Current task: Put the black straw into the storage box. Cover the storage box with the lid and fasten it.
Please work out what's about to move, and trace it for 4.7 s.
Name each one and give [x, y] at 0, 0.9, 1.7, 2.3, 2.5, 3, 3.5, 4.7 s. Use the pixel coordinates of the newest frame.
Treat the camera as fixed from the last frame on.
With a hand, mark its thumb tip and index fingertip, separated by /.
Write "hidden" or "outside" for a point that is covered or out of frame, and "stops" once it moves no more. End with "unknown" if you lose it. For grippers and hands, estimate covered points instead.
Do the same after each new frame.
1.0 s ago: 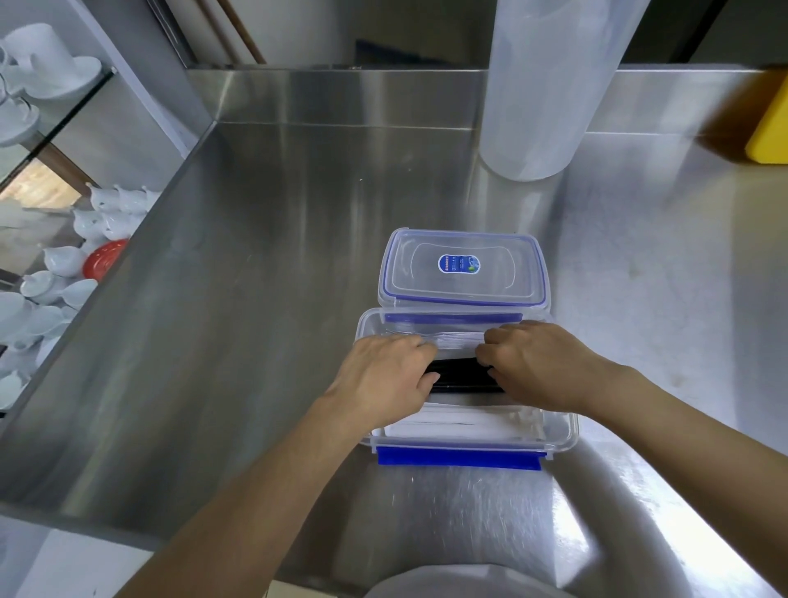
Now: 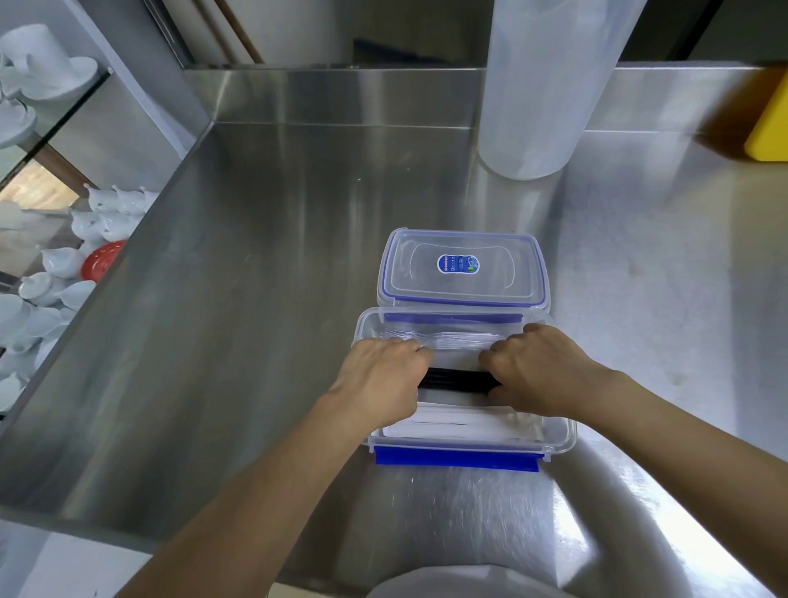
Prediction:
clear lid with blue label: [463, 268] [460, 267] [468, 317] [462, 354] [465, 358] [462, 357] [462, 363] [464, 371]
left hand: [413, 367]/[419, 358] [376, 264]/[358, 281] [368, 365]/[356, 340] [369, 398]/[352, 372] [372, 407]/[356, 374] [363, 404]/[355, 374] [364, 414]/[350, 368] [497, 476]/[491, 406]
right hand: [479, 374]/[486, 360] [542, 272]/[546, 297] [566, 329]/[585, 354] [554, 368]/[566, 392] [556, 372]/[566, 392] [555, 370]/[553, 344] [556, 372]/[550, 368] [489, 313]/[487, 298]

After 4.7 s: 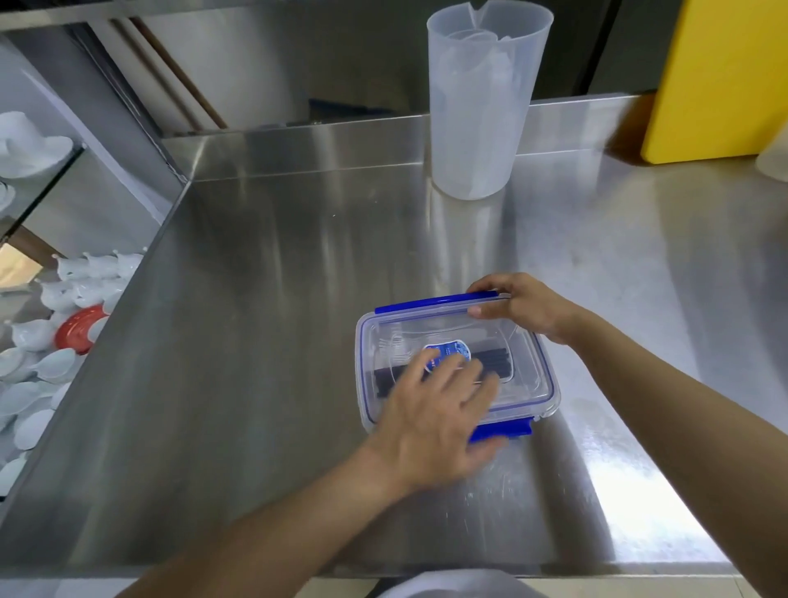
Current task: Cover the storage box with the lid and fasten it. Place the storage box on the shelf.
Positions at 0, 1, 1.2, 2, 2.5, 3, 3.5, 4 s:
bunch of black straws: [445, 371] [442, 371] [440, 363] [420, 345] [397, 288] outside outside outside
clear lid with blue label: [453, 361] [450, 356] [444, 350] [410, 326] [392, 267] outside outside outside
clear storage box with blue latches: [454, 374] [452, 369] [444, 362] [409, 343] [393, 289] outside outside outside
left hand: [495, 432]/[481, 378] [442, 434]/[467, 402] [423, 414]/[455, 393] [390, 423]/[337, 327] [374, 355]/[347, 274] [296, 22]/outside outside outside
right hand: [466, 306]/[462, 295] [468, 306]/[462, 297] [471, 303]/[469, 296] [437, 428]/[468, 327] [410, 360]/[435, 268] [354, 35]/outside outside outside

